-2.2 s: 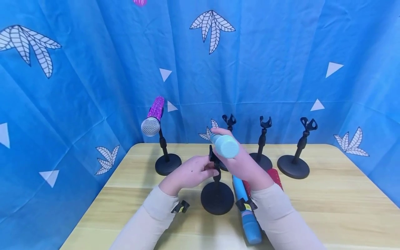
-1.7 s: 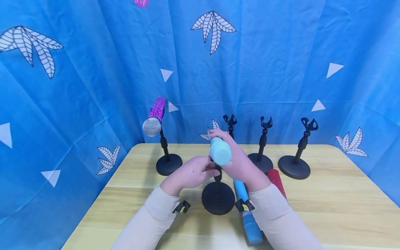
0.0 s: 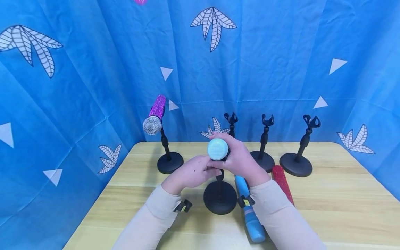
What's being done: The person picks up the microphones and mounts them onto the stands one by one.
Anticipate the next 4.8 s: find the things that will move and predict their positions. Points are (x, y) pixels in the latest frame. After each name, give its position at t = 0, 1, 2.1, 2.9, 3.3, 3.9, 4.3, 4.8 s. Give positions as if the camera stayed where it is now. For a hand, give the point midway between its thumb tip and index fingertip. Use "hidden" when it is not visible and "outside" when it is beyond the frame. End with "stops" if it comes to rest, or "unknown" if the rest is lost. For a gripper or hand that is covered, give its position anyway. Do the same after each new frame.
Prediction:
mint green microphone: (218, 149) (217, 164) (220, 165) (219, 160) stops
black microphone stand: (220, 186) (221, 196) (222, 198) stops
right hand: (206, 151) (207, 155) (209, 158) (220, 167) (214, 171) (220, 186) (220, 193) (223, 194)

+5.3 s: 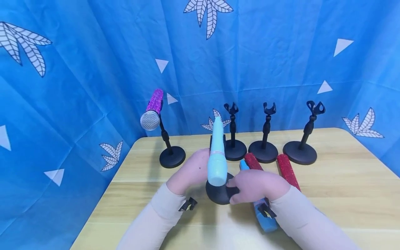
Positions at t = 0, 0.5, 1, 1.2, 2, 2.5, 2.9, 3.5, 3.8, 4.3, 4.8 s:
mint green microphone: (217, 151) (215, 150) (215, 149) (216, 149) (219, 149) (219, 148) (219, 149) (219, 149) (216, 147) (220, 136) (215, 133)
black microphone stand: (219, 191) (220, 187) (219, 187) (219, 188) (218, 185) (219, 184) (219, 184) (220, 186) (220, 185) (219, 176) (219, 175)
left hand: (219, 164) (217, 161) (218, 162) (218, 159) (215, 160) (213, 158) (213, 157) (212, 157) (212, 152) (212, 147) (213, 141)
right hand: (227, 196) (227, 197) (227, 197) (226, 197) (225, 195) (219, 176) (215, 160) (214, 160) (213, 161) (213, 153) (212, 164)

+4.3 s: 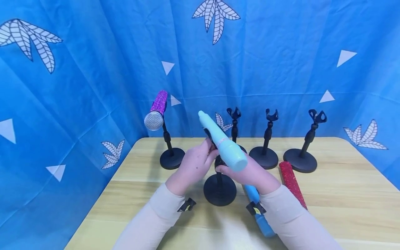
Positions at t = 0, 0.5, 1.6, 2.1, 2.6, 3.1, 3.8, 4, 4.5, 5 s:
right hand: (215, 155) (213, 167) (213, 162) stops

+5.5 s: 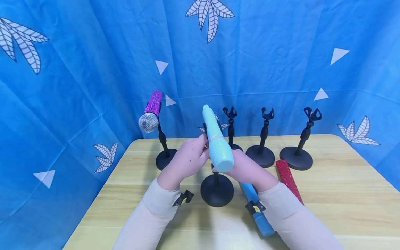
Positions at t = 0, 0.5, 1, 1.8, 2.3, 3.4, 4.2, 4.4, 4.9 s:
mint green microphone: (216, 138) (216, 138) (214, 137) (216, 137) (219, 137) (215, 135) (215, 135) (213, 135) (197, 119)
black microphone stand: (216, 178) (217, 179) (217, 178) (216, 178) (217, 177) (216, 178) (215, 177) (214, 176) (201, 156)
left hand: (210, 145) (210, 144) (211, 144) (209, 143) (211, 146) (209, 146) (209, 204) (207, 201) (194, 178)
right hand: (210, 162) (209, 164) (209, 164) (209, 167) (210, 164) (210, 169) (225, 208) (225, 210) (210, 190)

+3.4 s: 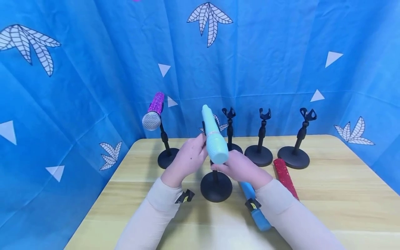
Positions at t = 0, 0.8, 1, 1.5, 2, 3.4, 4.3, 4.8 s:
mint green microphone: (214, 134) (213, 134) (211, 133) (197, 118) (192, 110) stops
black microphone stand: (215, 174) (214, 173) (212, 172) (201, 153) (197, 141) stops
blue microphone: (251, 199) (251, 199) (251, 199) (251, 199) (251, 199) (253, 200) (255, 207) (252, 179)
black microphone stand: (229, 135) (229, 135) (229, 135) (229, 135) (229, 135) (229, 135) (231, 138) (232, 147)
left hand: (208, 143) (209, 199) (206, 196) (195, 176) (190, 165) (218, 136) (230, 130) (231, 139)
right hand: (210, 166) (223, 203) (223, 205) (209, 187) (201, 172) (239, 183) (250, 206) (252, 179)

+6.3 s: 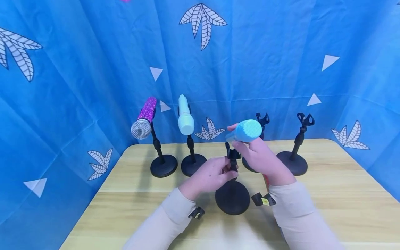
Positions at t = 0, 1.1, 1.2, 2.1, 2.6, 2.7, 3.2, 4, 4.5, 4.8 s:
blue microphone: (242, 133) (236, 145) (236, 147) (237, 162) (237, 161) (236, 161) (235, 160) (235, 159) (235, 159) (233, 156)
black microphone stand: (233, 182) (233, 185) (233, 184) (232, 194) (232, 195) (232, 195) (232, 196) (232, 195) (229, 194) (227, 192)
left hand: (234, 174) (235, 173) (236, 173) (233, 173) (232, 170) (231, 170) (231, 170) (232, 170) (232, 168) (230, 166)
right hand: (228, 137) (220, 150) (220, 151) (220, 155) (223, 156) (222, 156) (224, 155) (239, 163) (233, 207) (232, 208)

